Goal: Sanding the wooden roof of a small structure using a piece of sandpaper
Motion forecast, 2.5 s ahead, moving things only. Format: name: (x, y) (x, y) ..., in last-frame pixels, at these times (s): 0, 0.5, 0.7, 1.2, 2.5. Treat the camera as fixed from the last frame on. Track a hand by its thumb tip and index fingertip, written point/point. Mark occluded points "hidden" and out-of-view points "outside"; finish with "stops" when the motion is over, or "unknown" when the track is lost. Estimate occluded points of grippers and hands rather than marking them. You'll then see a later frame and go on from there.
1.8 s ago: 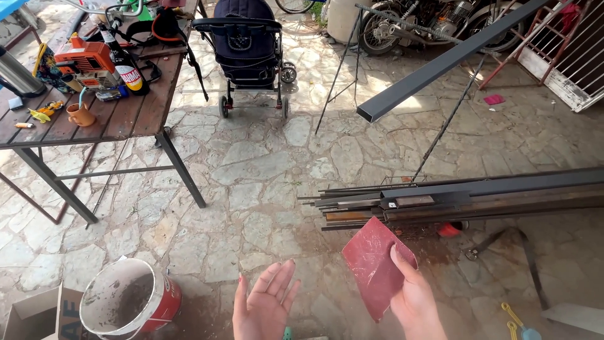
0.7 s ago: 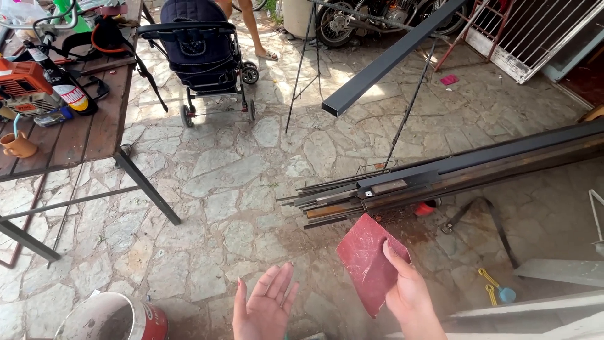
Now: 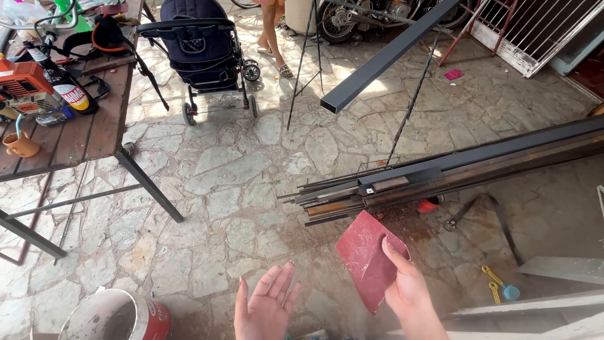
red sandpaper sheet: (370, 259) (372, 256) (371, 255) (367, 255) (427, 337)
left hand: (241, 280)/(279, 267) (244, 274)/(282, 262) (245, 272)/(282, 261) (243, 272)/(281, 262) (364, 256)/(390, 280)
right hand: (383, 240)/(376, 233) (387, 237)/(381, 232) (386, 237)/(380, 231) (381, 236)/(375, 230) outside/(455, 321)

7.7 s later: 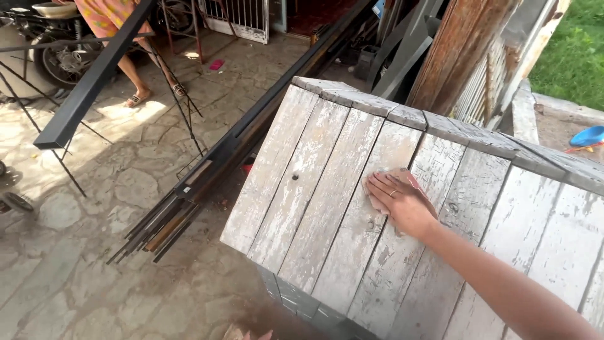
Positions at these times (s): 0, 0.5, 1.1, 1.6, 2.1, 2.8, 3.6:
red sandpaper sheet: (392, 191) (406, 145) (401, 172) (412, 153) (345, 211) (292, 278) (305, 302)
right hand: (374, 206)/(367, 184) (387, 160)/(375, 151) (399, 188)/(375, 174) (388, 156)/(385, 131) (351, 192)/(346, 191) (314, 242)/(300, 245) (315, 260)/(308, 250)

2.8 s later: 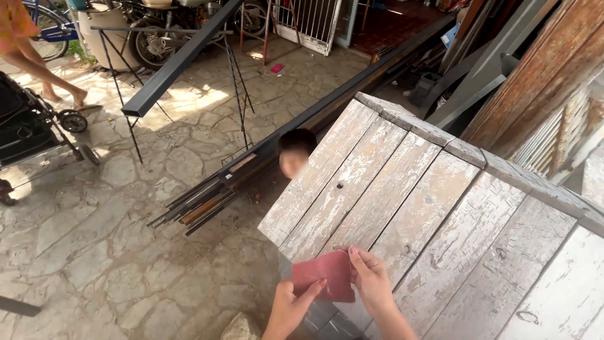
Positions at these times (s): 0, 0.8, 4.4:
red sandpaper sheet: (323, 278) (332, 304) (368, 257)
left hand: (325, 283)/(326, 279) (340, 299)/(340, 281) (384, 266)/(394, 247)
right hand: (351, 250)/(337, 250) (349, 267)/(344, 255) outside

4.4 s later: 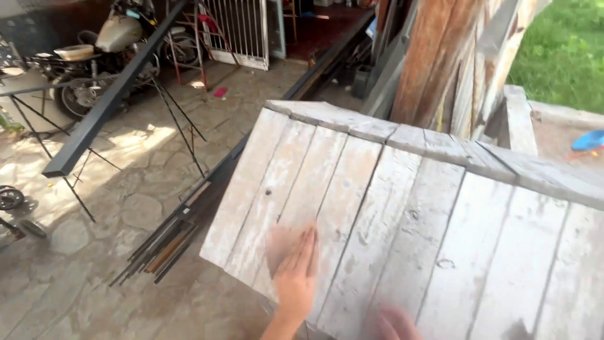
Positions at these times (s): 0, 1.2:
red sandpaper sheet: (290, 249) (344, 153)
left hand: (308, 253)/(309, 233) (353, 163)/(369, 148)
right hand: (385, 324)/(382, 313) (396, 301)/(387, 288)

